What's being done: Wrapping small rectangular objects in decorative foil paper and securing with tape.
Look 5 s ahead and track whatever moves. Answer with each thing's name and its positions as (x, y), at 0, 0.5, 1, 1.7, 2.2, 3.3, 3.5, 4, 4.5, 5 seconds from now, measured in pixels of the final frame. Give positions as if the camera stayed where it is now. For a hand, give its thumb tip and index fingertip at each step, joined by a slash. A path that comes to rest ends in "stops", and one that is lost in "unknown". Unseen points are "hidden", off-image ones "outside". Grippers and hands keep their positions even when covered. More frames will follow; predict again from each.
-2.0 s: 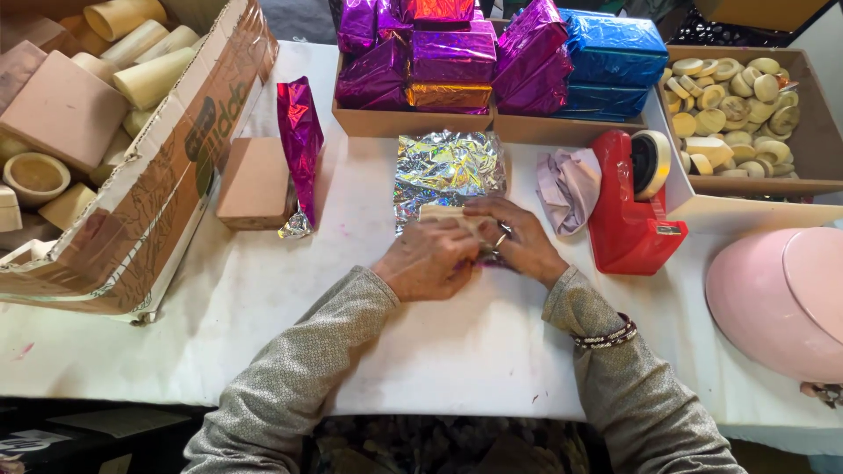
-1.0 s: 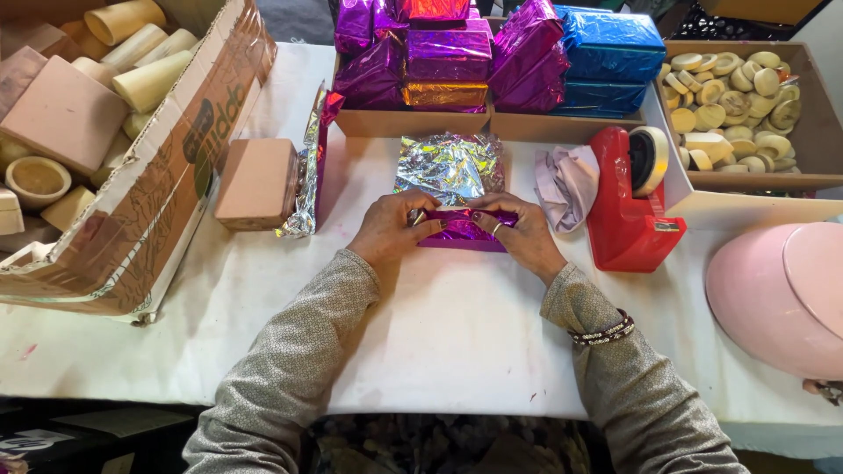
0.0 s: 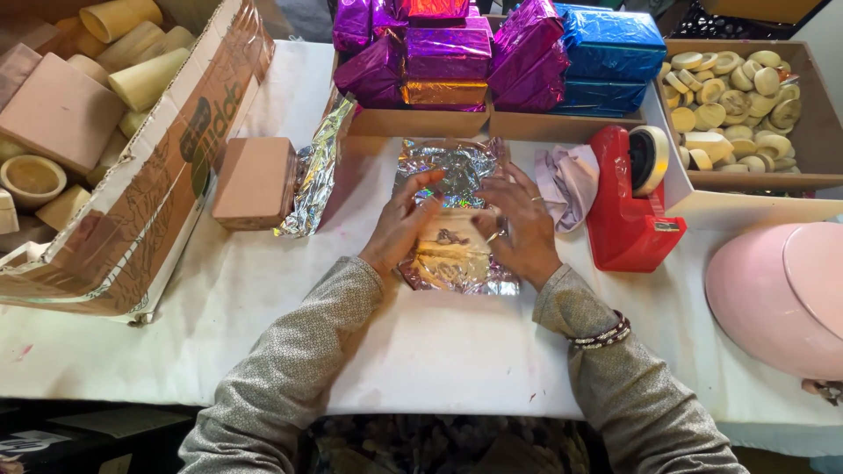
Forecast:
small pale wooden block: (453, 237) (476, 223) (447, 229) (474, 234) (462, 225) (469, 218) (461, 214) hidden hidden hidden
left hand: (434, 191)/(443, 175) (474, 247)/(471, 227) (458, 238)/(460, 210) (455, 309)/(460, 269) (464, 270)/(458, 263) (451, 240)/(450, 230) (450, 231)/(437, 226) (437, 243)/(431, 226) (422, 243)/(410, 230) (403, 191)/(406, 198)
right hand: (481, 213)/(482, 193) (438, 291)/(434, 257) (459, 254)/(460, 235) (469, 245)/(470, 208) (474, 232)/(467, 213) (505, 209)/(466, 219) (470, 235)/(463, 221) (478, 217)/(473, 216) (479, 215)/(474, 216) (480, 215)/(473, 209)

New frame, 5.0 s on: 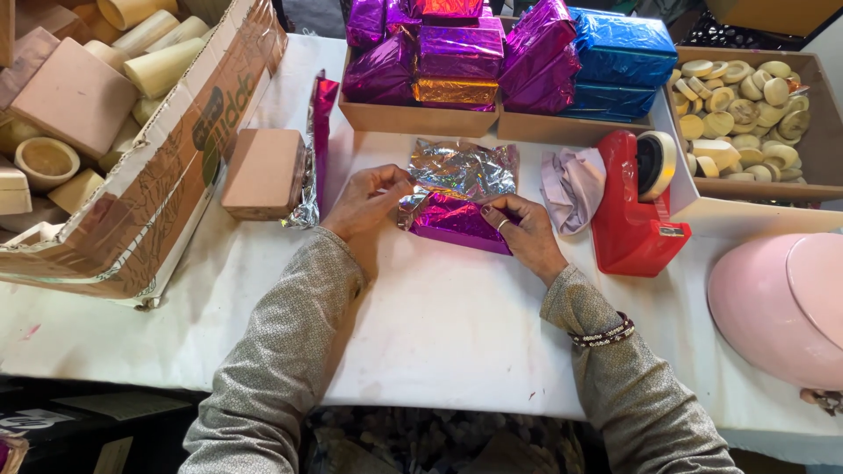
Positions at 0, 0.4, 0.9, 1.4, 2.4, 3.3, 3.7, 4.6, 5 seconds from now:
left hand: (410, 187)/(413, 195) (418, 235)/(414, 220) (447, 242)/(449, 176) (439, 232)/(426, 221) (448, 212)/(451, 195) (454, 224)/(452, 212) (457, 231)/(452, 208) (459, 238)/(452, 216) (459, 243)/(454, 215)
right hand: (486, 214)/(479, 208) (488, 210)/(483, 208) (487, 214)/(483, 210) (487, 213)/(480, 208) (489, 210)/(488, 206) (487, 216)/(485, 199) (486, 223)/(492, 216) (492, 211)/(498, 210) (488, 217)/(491, 211)

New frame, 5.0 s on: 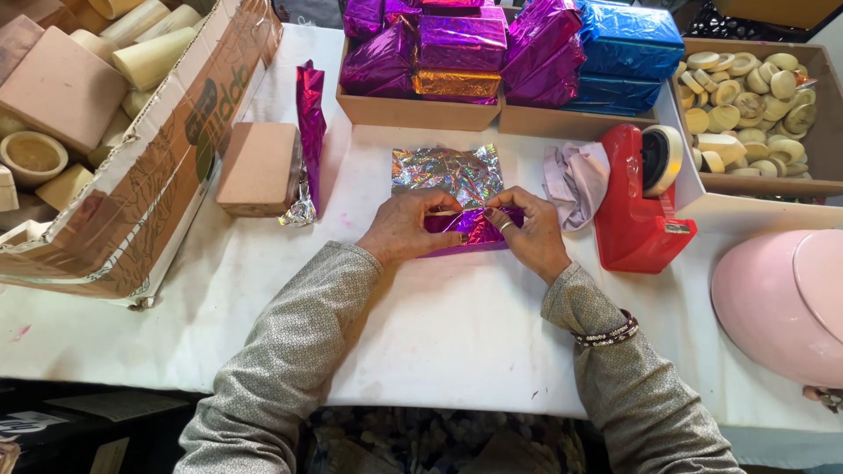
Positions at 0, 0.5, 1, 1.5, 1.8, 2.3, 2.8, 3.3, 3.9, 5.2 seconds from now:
left hand: (459, 241)/(453, 212) (457, 235)/(450, 225) (455, 227)/(445, 216) (454, 225)/(446, 214) (456, 221)/(446, 191) (442, 210)/(438, 207) (450, 205)/(450, 197) (456, 226)/(456, 209) (426, 192)/(419, 171) (428, 174)/(441, 175)
right hand: (488, 214)/(491, 208) (485, 215)/(492, 189) (484, 214)/(484, 205) (482, 218)/(488, 187) (482, 217)/(493, 176) (496, 205)/(498, 183) (496, 203)/(496, 188) (506, 201)/(505, 189) (478, 221)/(470, 209) (479, 221)/(472, 208)

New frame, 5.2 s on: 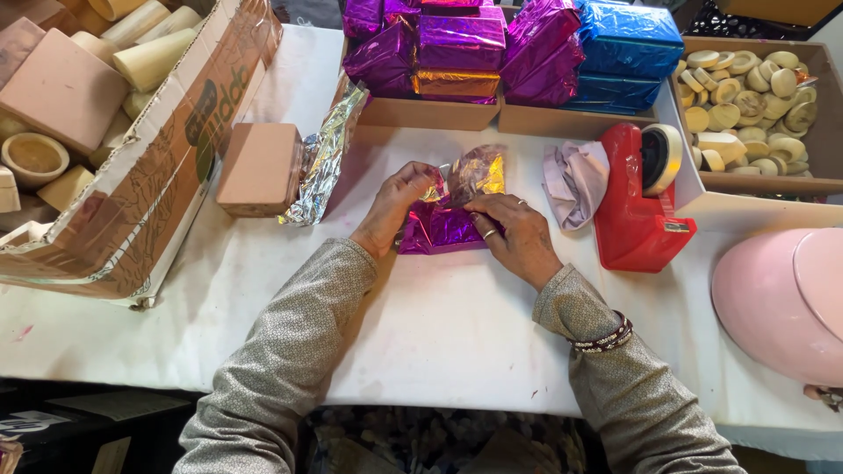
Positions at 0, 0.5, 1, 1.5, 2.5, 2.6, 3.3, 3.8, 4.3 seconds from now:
purple and silver foil sheet: (450, 205) (451, 209) (456, 220) (476, 221) (468, 206) (466, 206) (458, 204) (454, 208) (451, 205)
left hand: (427, 172)/(441, 174) (439, 202)/(445, 196) (449, 204)/(453, 212) (461, 249)/(460, 234) (438, 223)/(447, 203) (437, 224)/(446, 204) (443, 219)/(446, 198) (442, 207)/(445, 194) (430, 198)/(434, 184)
right hand: (479, 219)/(472, 206) (478, 220)/(471, 207) (480, 223)/(479, 208) (495, 212)/(510, 163) (500, 214)/(497, 206) (496, 216)/(494, 205) (471, 229)/(467, 191) stops

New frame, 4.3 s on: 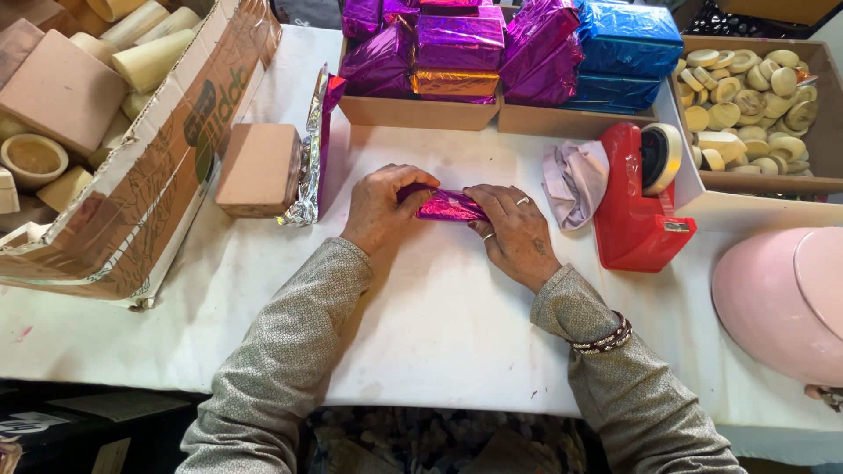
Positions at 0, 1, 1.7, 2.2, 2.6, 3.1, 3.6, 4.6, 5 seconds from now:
left hand: (429, 198)/(433, 184) (385, 161)/(392, 150) (446, 232)/(451, 194) (442, 222)/(449, 196) (444, 220)/(451, 193) (445, 219)/(456, 194) (444, 219)/(454, 196) (447, 221)/(450, 195) (446, 222)/(447, 199)
right hand: (472, 224)/(470, 190) (473, 225)/(468, 193) (477, 224)/(471, 193) (475, 217)/(470, 190) (481, 220)/(464, 200) (486, 224)/(464, 207) (485, 223)/(464, 207) (482, 224)/(466, 196) (489, 228)/(467, 206)

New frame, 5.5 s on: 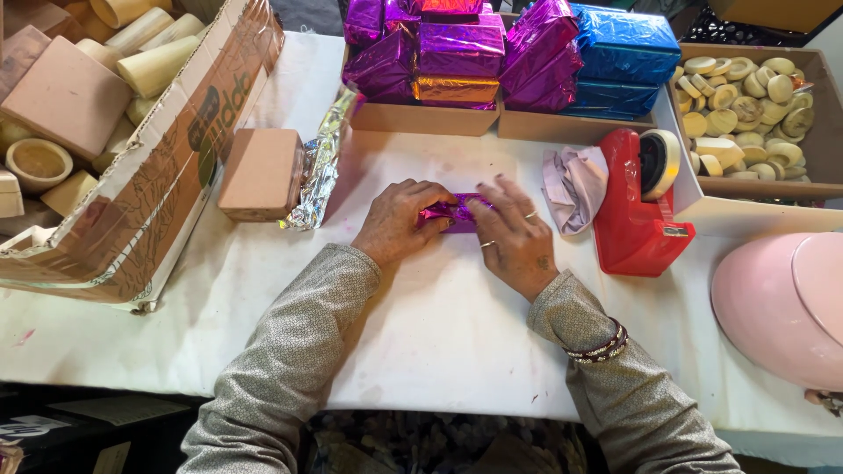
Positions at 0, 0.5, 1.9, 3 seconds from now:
left hand: (445, 226)/(448, 202) (450, 228)/(452, 200) (450, 238)/(452, 174) (465, 236)/(456, 195)
right hand: (481, 226)/(468, 207) (485, 218)/(481, 195) (487, 207)/(489, 186) (484, 227)/(495, 195)

